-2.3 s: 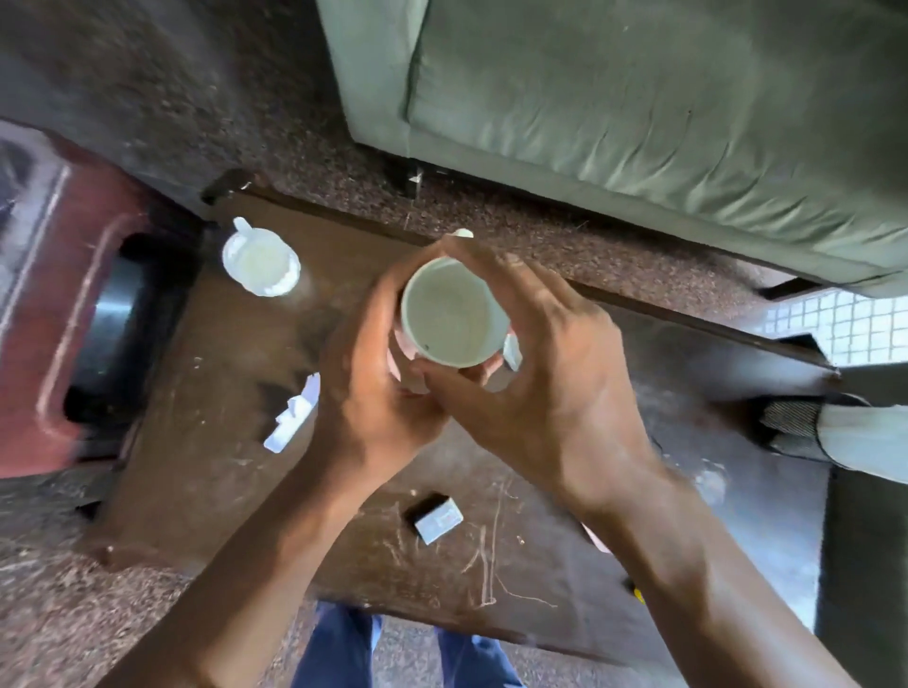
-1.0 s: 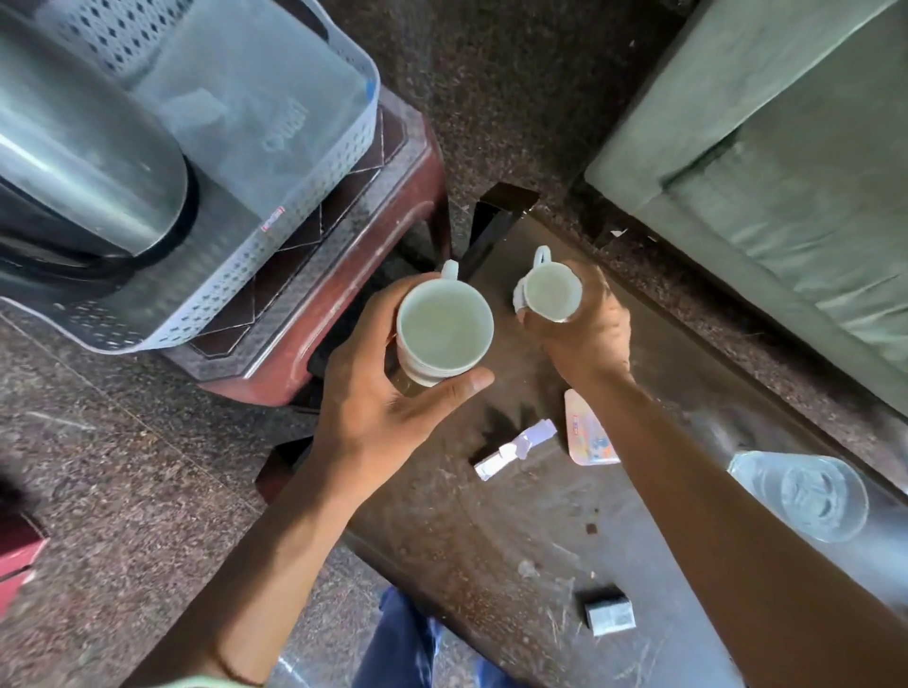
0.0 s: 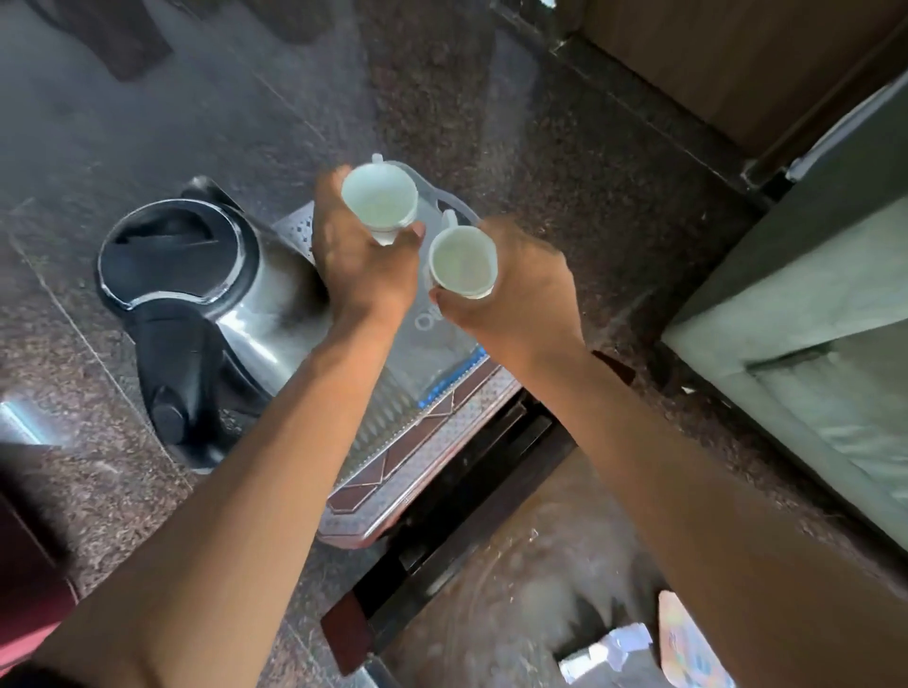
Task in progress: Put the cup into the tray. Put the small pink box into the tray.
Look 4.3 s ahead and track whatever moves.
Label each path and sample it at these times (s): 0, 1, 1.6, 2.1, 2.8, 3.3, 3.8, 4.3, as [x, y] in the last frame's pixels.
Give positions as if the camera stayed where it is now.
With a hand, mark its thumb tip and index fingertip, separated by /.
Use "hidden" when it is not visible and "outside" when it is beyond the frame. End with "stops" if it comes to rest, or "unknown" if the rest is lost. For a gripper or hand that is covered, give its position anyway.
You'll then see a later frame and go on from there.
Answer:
plain white mug: [380, 199] [391, 213] [391, 222] stops
white patterned cup: [463, 262] [434, 260] [448, 268] stops
left hand: [419, 227]/[365, 185] [388, 245]/[374, 195] [434, 231]/[385, 173] [727, 528]/[748, 467] outside outside outside outside
right hand: [430, 285]/[471, 242] [424, 278]/[465, 234] [471, 283]/[498, 244] [809, 549]/[835, 499] outside outside outside outside

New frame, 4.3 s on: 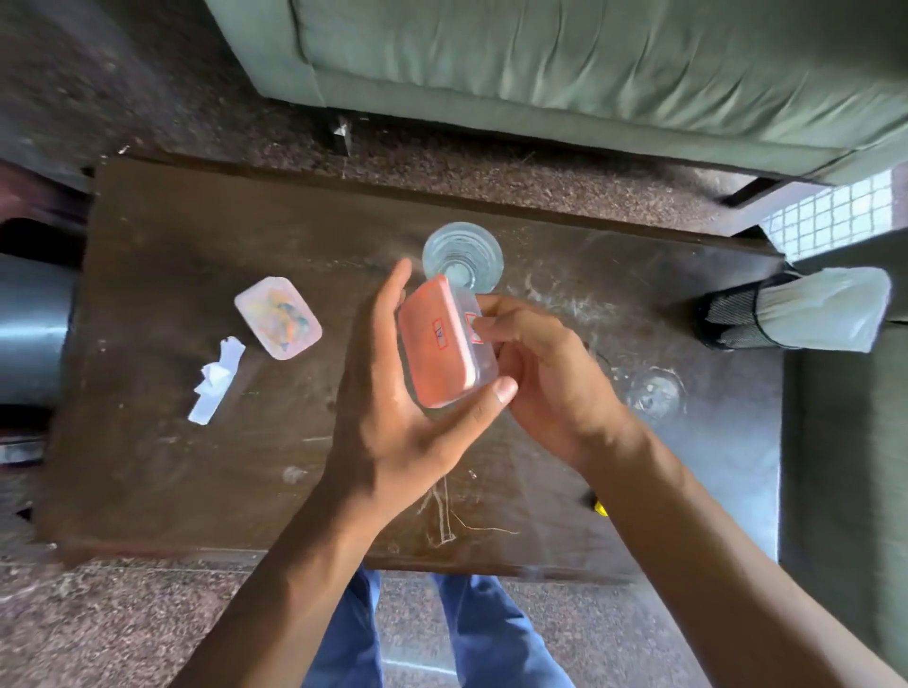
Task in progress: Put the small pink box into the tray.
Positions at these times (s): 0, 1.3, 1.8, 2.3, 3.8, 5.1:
small pink box: [444, 340] [21, 313] outside outside outside outside
small pink box: [278, 316] [258, 313] [104, 238] outside outside outside
left hand: [500, 380]/[406, 273] [139, 346]/[11, 272] outside outside outside outside
right hand: [476, 332]/[436, 312] [254, 342]/[254, 279] [97, 272]/[79, 210] outside outside outside

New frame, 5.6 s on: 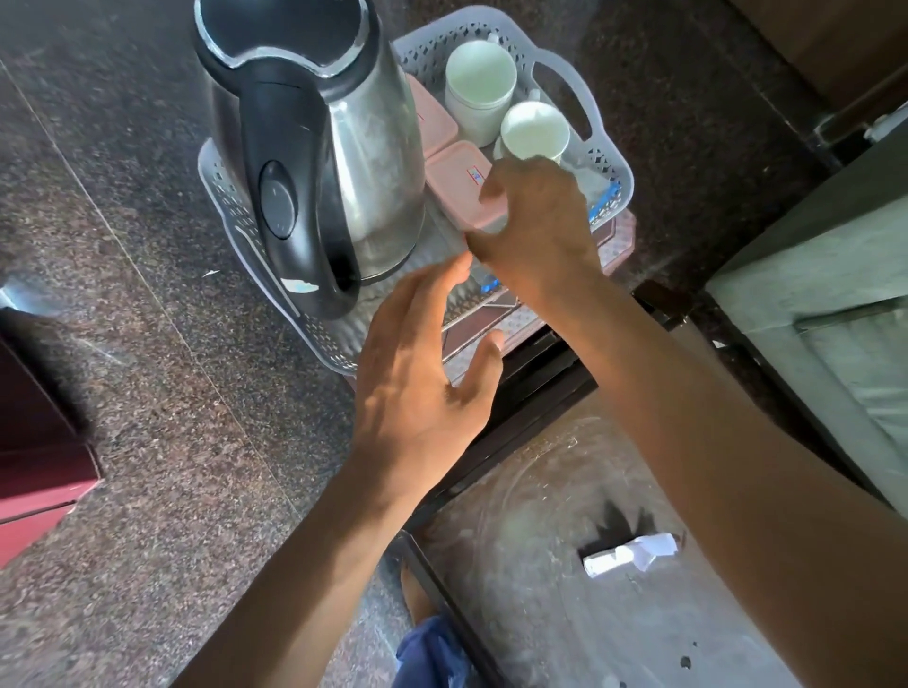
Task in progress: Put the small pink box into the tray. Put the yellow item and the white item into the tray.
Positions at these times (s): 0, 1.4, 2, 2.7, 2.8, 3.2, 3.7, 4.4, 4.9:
yellow plastic clip: hidden outside outside outside outside outside [698, 638] [614, 475] [518, 243]
small white-grey matchbox: outside outside outside outside outside outside outside [660, 499] [591, 221]
left hand: [482, 332]/[458, 266] outside outside outside outside [781, 678]/outside [711, 628]/[736, 641] [627, 477]/[638, 472] [513, 238]/[520, 232]
right hand: [467, 225]/[488, 192] outside outside outside outside outside outside [639, 514]/[661, 486] [584, 239]/[564, 204]

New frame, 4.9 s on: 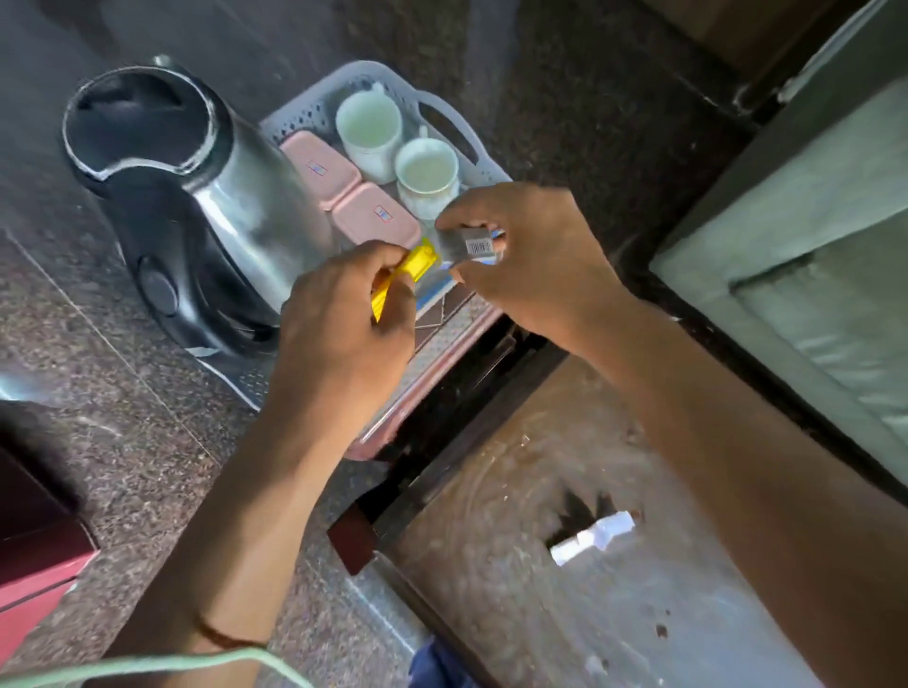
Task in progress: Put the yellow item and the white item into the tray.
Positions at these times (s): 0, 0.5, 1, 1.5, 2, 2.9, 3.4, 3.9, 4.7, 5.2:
yellow plastic clip: [403, 277] [415, 285] [413, 311] [396, 325] [396, 325] [396, 325] [396, 325] [396, 325] [396, 325] hidden
small white-grey matchbox: [470, 245] [434, 261] [434, 275] [449, 268] [449, 268] [449, 268] [449, 268] [449, 268] [449, 268] hidden
crumpled white paper strip: [592, 538] [592, 538] [592, 538] [592, 538] [592, 538] [586, 530] [575, 474] [475, 366] [451, 196] hidden
left hand: [401, 272]/[411, 264] [397, 291]/[407, 278] [387, 310]/[396, 296] [407, 291]/[419, 252] [558, 526]/[547, 457] [550, 619]/[528, 505] [540, 574]/[525, 491] [452, 347]/[497, 353] [454, 218]/[428, 224] [441, 227]/[439, 214]
right hand: [468, 261]/[443, 234] [455, 252]/[438, 254] [456, 255]/[435, 260] [502, 241]/[450, 236] [616, 490]/[582, 462] [637, 531]/[613, 521] [619, 499]/[609, 482] [505, 396]/[494, 375] [477, 247]/[492, 211] [476, 237]/[495, 218]

